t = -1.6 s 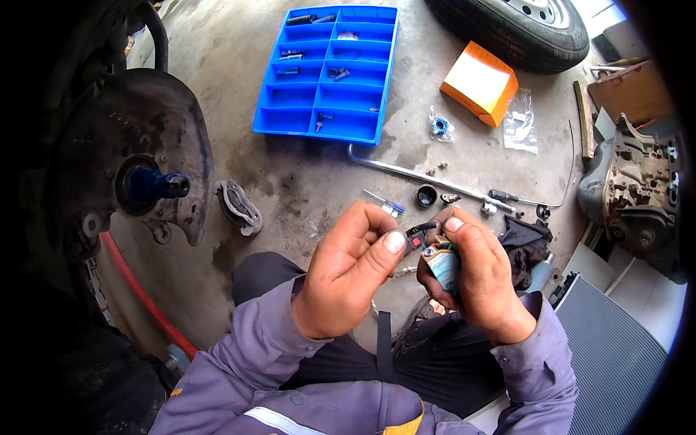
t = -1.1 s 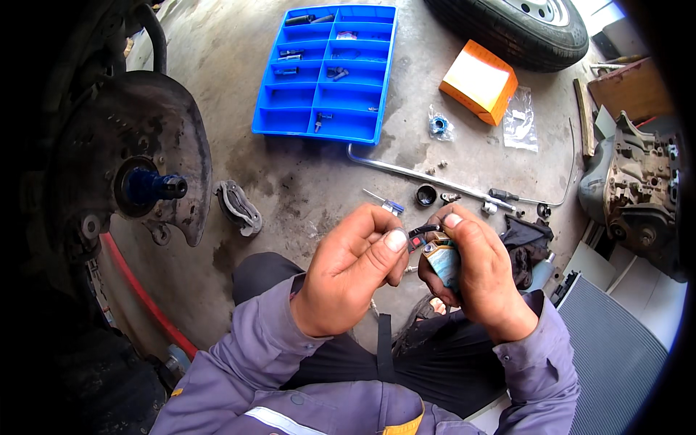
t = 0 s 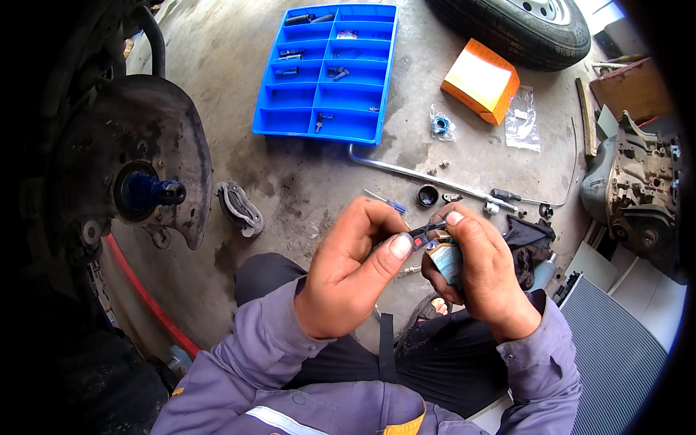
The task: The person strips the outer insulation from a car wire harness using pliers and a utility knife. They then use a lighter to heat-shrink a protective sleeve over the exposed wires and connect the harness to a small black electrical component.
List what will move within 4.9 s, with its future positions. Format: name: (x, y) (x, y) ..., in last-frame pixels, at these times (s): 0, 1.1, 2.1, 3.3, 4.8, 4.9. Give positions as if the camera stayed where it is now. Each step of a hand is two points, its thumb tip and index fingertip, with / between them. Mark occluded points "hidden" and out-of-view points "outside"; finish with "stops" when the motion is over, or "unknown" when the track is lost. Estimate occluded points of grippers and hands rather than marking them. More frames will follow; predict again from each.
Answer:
black corrugated wire harness: (415, 232) (413, 242) (414, 260) (427, 282) (413, 282) (413, 283)
turquoise lighter: (447, 262) (486, 250) (518, 252) (483, 285) (475, 313) (477, 315)
left hand: (405, 244)/(402, 228) (408, 248)/(405, 243) (405, 259)/(419, 268) (416, 286)/(421, 280) (404, 266)/(411, 261) (404, 266)/(412, 262)
right hand: (454, 211)/(436, 237) (451, 256)/(451, 215) (515, 255)/(523, 245) (437, 286)/(437, 268) (425, 302)/(439, 291) (426, 304)/(441, 293)

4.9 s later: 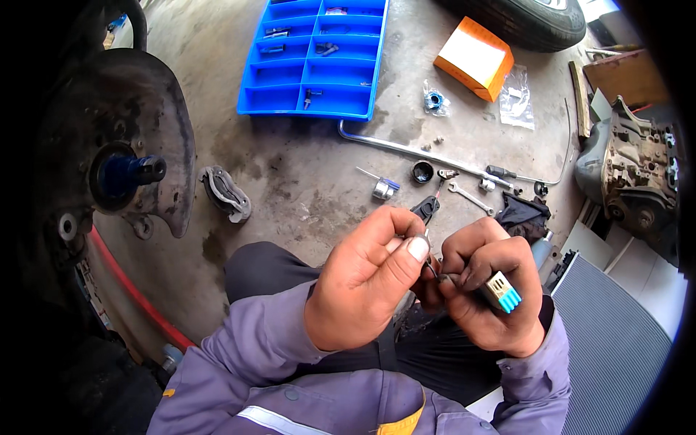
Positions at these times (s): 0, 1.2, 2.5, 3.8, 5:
black corrugated wire harness: (427, 260) (427, 238) (436, 248) (438, 304) (435, 231)
turquoise lighter: (501, 291) (512, 303) (474, 273) (487, 318) (509, 229)
left hand: (417, 241)/(423, 237) (422, 283)/(419, 247) (419, 271)/(428, 248) (433, 304)/(424, 299) (426, 243)/(442, 242)
right hand: (441, 283)/(462, 269) (446, 283)/(473, 269) (432, 284)/(443, 266) (440, 324)/(460, 315) (471, 219)/(468, 219)

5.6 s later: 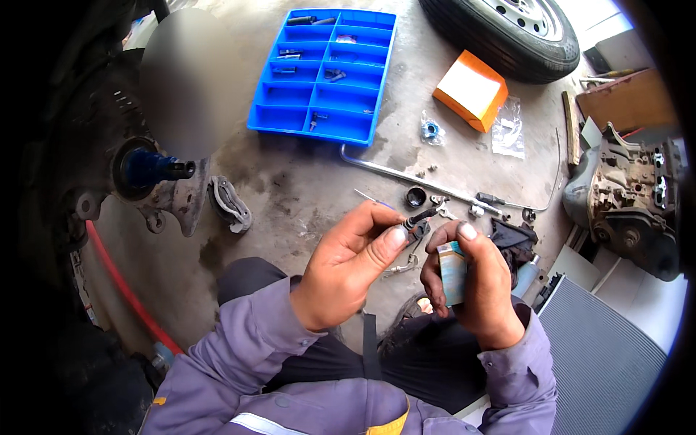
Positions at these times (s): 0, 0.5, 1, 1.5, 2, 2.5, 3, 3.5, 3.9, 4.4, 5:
black corrugated wire harness: (409, 224) (420, 232) (418, 239) (416, 239) (418, 240) (426, 239) (425, 235) (426, 246) (426, 222) (430, 258) (418, 256)
turquoise lighter: (451, 270) (452, 270) (451, 270) (451, 271) (452, 272) (453, 270) (452, 267) (485, 252) (465, 270) (489, 294) (459, 288)
left hand: (396, 232)/(408, 226) (417, 248)/(409, 237) (417, 252)/(410, 236) (410, 253)/(409, 233) (416, 255)/(416, 238) (419, 251)/(415, 241) (416, 243)/(414, 244) (415, 253)/(417, 243) (413, 262)/(420, 241) (412, 257)/(394, 244) (412, 260)/(395, 260)
right hand: (473, 220)/(426, 248) (474, 224)/(443, 233) (473, 226)/(446, 235) (471, 223)/(444, 240) (473, 225)/(443, 242) (474, 223)/(442, 240) (477, 218)/(444, 231) (446, 257)/(457, 236) (431, 269)/(442, 255) (444, 281)/(460, 268) (432, 264)/(444, 258)

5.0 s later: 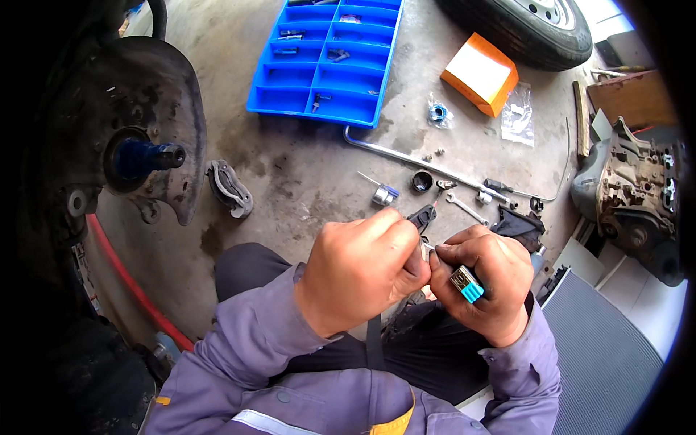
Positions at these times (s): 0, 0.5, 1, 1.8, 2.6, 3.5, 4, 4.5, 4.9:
black corrugated wire harness: (424, 248) (416, 236) (417, 280) (427, 226) (406, 229) (445, 212) (430, 192) (397, 199) (389, 218)
turquoise lighter: (467, 284) (451, 236) (451, 285) (496, 214) (497, 222) (497, 230) (493, 217) (517, 220) (431, 266)
left hand: (418, 252)/(400, 252) (401, 250)/(401, 238) (418, 282)/(400, 267) (425, 248)/(428, 223) (431, 234)/(430, 202) (430, 217)/(442, 206) (413, 210)/(428, 194) (383, 210)/(393, 202) (384, 226)/(388, 226)
right hand: (438, 256)/(452, 252) (421, 247)/(427, 238) (416, 299)/(420, 303) (481, 208)/(469, 216) (455, 215)/(455, 204) (456, 214)/(464, 205) (479, 198)/(472, 186) (504, 227)/(503, 217) (430, 272)/(437, 254)

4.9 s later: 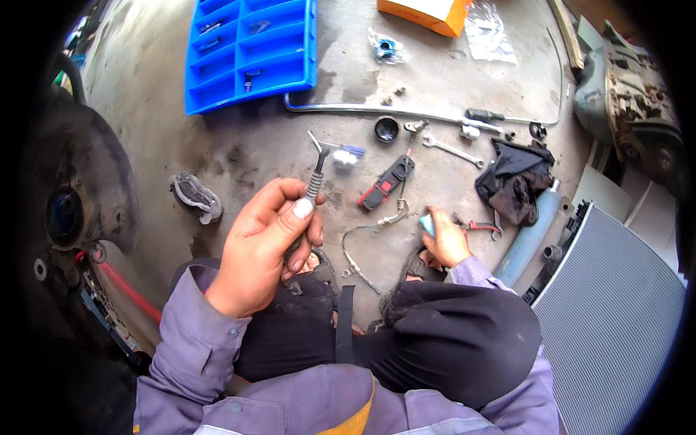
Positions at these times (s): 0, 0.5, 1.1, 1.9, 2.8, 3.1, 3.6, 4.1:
black corrugated wire harness: (314, 187) (356, 197) (359, 195) (358, 201) (355, 198) (354, 197) (352, 196) (366, 229)
turquoise lighter: (427, 225) (415, 216) (396, 208) (392, 206) (389, 208) (388, 207) (425, 175) (447, 170)
left hand: (307, 200)/(320, 197) (344, 227)/(354, 206) (345, 234)/(347, 224) (332, 225)/(357, 232) (341, 235)/(325, 219) (340, 235)/(323, 219) (340, 235)/(333, 222) (351, 250)/(356, 239)
right hand: (428, 232)/(432, 209) (417, 197)/(390, 208) (396, 171)/(377, 208) (394, 167)/(376, 204) (391, 165)/(368, 210) (389, 165)/(366, 210) (403, 182)/(389, 182) (410, 186)/(399, 181)

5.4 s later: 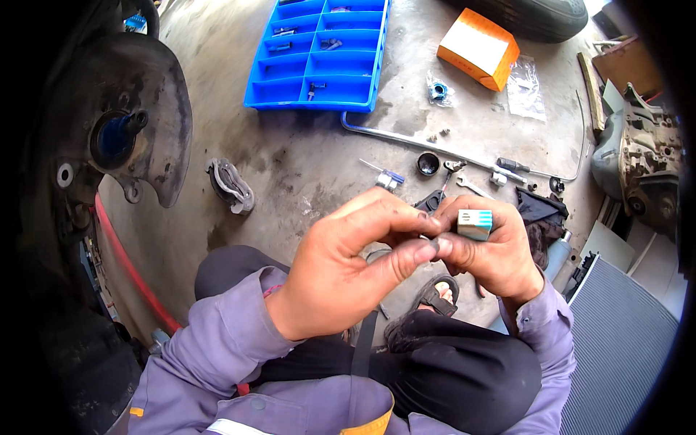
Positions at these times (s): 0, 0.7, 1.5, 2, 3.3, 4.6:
black corrugated wire harness: (433, 244) (414, 230) (401, 228) (402, 228) (413, 229) (398, 223)
turquoise lighter: (474, 223) (459, 239) (454, 235) (454, 236) hidden (447, 229)
left hand: (422, 255)/(434, 226) (394, 247)/(404, 233) (393, 250)/(387, 227) (396, 250)/(389, 229) (395, 234)/(408, 250) (396, 243)/(382, 227)
right hand: (434, 247)/(429, 236) (474, 191)/(443, 228) (468, 187)/(440, 204) (470, 186)/(445, 204) unknown

